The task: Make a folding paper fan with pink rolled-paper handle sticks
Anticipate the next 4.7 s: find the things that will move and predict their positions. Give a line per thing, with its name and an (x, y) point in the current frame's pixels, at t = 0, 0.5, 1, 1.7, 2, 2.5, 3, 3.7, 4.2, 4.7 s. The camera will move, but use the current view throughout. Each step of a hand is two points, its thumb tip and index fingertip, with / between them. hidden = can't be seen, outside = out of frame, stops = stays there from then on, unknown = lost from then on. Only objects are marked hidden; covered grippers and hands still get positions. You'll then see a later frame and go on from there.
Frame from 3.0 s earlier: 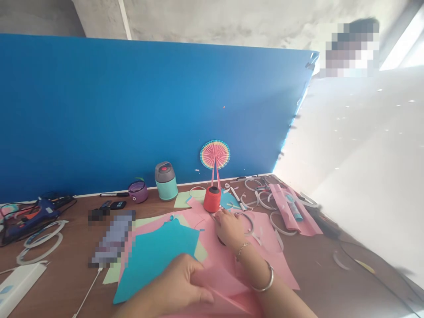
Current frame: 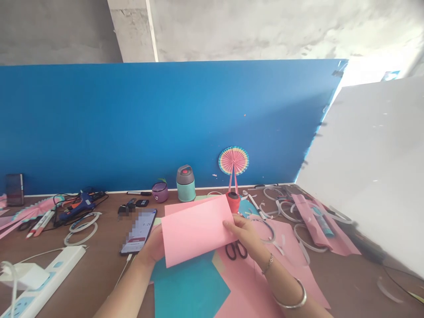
pink paper sheet: (197, 231) (200, 229) (201, 230) (196, 234) (200, 242) (207, 231) (198, 239) (200, 235) (199, 238) (189, 240)
left hand: (178, 220)/(180, 226) (183, 220)/(185, 211) (181, 217)/(185, 211) (178, 214)/(182, 210) (182, 217)/(185, 215) (182, 221)/(182, 214) (173, 213)/(168, 206) (187, 221)/(187, 214) (184, 219)/(181, 213) (182, 222)/(181, 207)
right hand: (224, 221)/(226, 229) (227, 220)/(232, 226) (227, 218)/(227, 223) (224, 221)/(225, 227) (227, 219)/(225, 219) (229, 219)/(231, 224) (224, 245)/(223, 243) (220, 227)/(225, 236) (220, 227)/(226, 236) (256, 205)/(251, 200)

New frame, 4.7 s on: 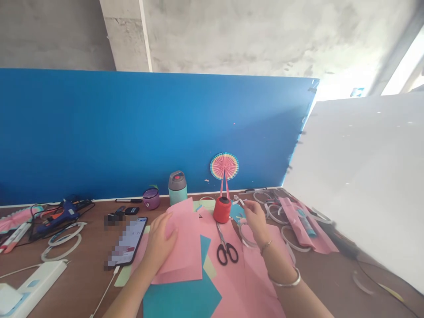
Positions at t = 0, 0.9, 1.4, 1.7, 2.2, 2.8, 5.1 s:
pink paper sheet: (180, 246) (182, 245) (183, 245) (184, 243) (160, 247) stops
red thread spool: (222, 209) (222, 209) (222, 209) (222, 209) (226, 208) (225, 204) (236, 213)
small blue paper piece: (237, 212) (234, 196) (234, 205) (234, 206) (226, 200) stops
left hand: (174, 229)/(173, 213) (205, 235)/(208, 226) (209, 230)/(213, 224) (215, 228)/(222, 223) (224, 211)/(226, 203) (208, 198)/(205, 196) (151, 183)/(158, 184)
right hand: (245, 209)/(242, 204) (240, 207)/(238, 210) (240, 209)/(238, 214) (242, 215)/(236, 214) (225, 219)/(225, 195) (233, 208)/(227, 201) (268, 224)/(265, 220)

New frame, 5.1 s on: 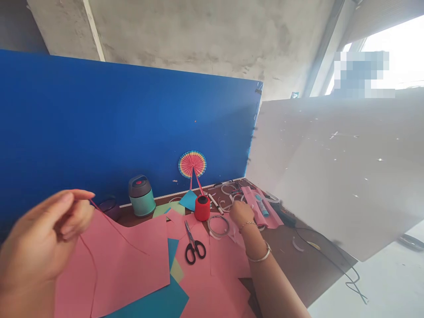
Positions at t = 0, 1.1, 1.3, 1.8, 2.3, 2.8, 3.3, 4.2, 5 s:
thin white tape roll: (237, 200) (209, 192) (181, 216) (219, 239) (224, 247) stops
translucent white stick: hidden hidden hidden hidden (220, 208) (188, 205) (143, 221) (150, 211) (188, 223)
left hand: (86, 197)/(99, 196) (175, 216)/(174, 209) (183, 223)/(175, 202) (172, 213)/(175, 211) (166, 209)/(172, 213) (166, 208)/(178, 211) (153, 210)/(158, 217) (152, 220)/(149, 230) (175, 230)/(176, 242)
right hand: (233, 213)/(230, 210) (210, 205)/(207, 200) (186, 230)/(178, 230) (207, 210)/(201, 211) (224, 203)/(222, 204) (191, 192)/(190, 197) (180, 205)/(181, 211) (174, 220)/(175, 228) (186, 211)/(189, 219)

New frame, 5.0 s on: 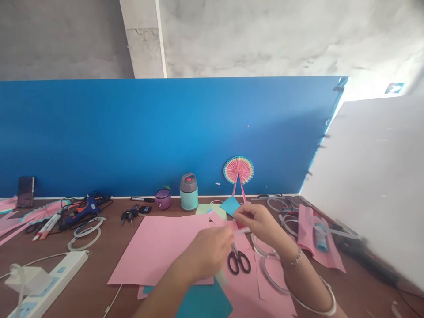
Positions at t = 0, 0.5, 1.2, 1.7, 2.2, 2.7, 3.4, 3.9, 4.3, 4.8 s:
translucent white stick: (238, 231) (221, 215) (229, 237) (224, 215) (218, 215) (226, 234) (229, 243) (223, 222) (220, 211) (220, 228)
left hand: (225, 234)/(225, 246) (215, 220)/(224, 223) (223, 229)/(229, 234) (217, 220)/(222, 219) (214, 219)/(224, 219) (218, 229)/(221, 235) (215, 230)/(218, 232) (214, 223)/(215, 224) (211, 218)/(213, 220) (214, 226)/(216, 230)
right hand: (237, 218)/(239, 228) (233, 231)/(239, 241) (233, 221)/(232, 232) (231, 233)/(238, 247) (230, 238)/(236, 252) (234, 222)/(234, 237) (243, 212)/(249, 227) (238, 221)/(239, 234) (237, 231)/(236, 243) (237, 226)/(236, 239)

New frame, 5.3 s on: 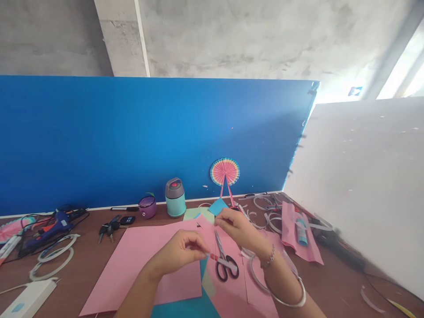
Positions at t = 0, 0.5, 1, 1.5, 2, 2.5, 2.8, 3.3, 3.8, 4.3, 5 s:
red thread spool: (234, 215) (234, 215) (234, 215) (234, 218) (212, 230) stops
translucent white stick: (221, 261) (194, 180) (216, 177) (166, 117) (171, 140) (197, 221) (196, 207) (202, 230) (209, 236) (197, 220) (201, 208)
left hand: (206, 243)/(207, 245) (195, 191)/(195, 188) (214, 191)/(212, 189) (175, 136)/(171, 136) (160, 157)/(157, 154) (185, 223)/(195, 222) (183, 220)/(188, 218) (198, 232)/(203, 236) (200, 234)/(203, 237) (196, 228)/(200, 231) (190, 222)/(193, 220)
right hand: (218, 223)/(216, 233) (238, 198)/(234, 203) (247, 191)/(242, 196) (231, 217)/(232, 199) (215, 231)/(210, 206) (220, 231)/(220, 247) (215, 241)/(226, 260) (220, 228)/(227, 242) (221, 225)/(226, 239) (218, 229)/(225, 244) (217, 233)/(221, 245)

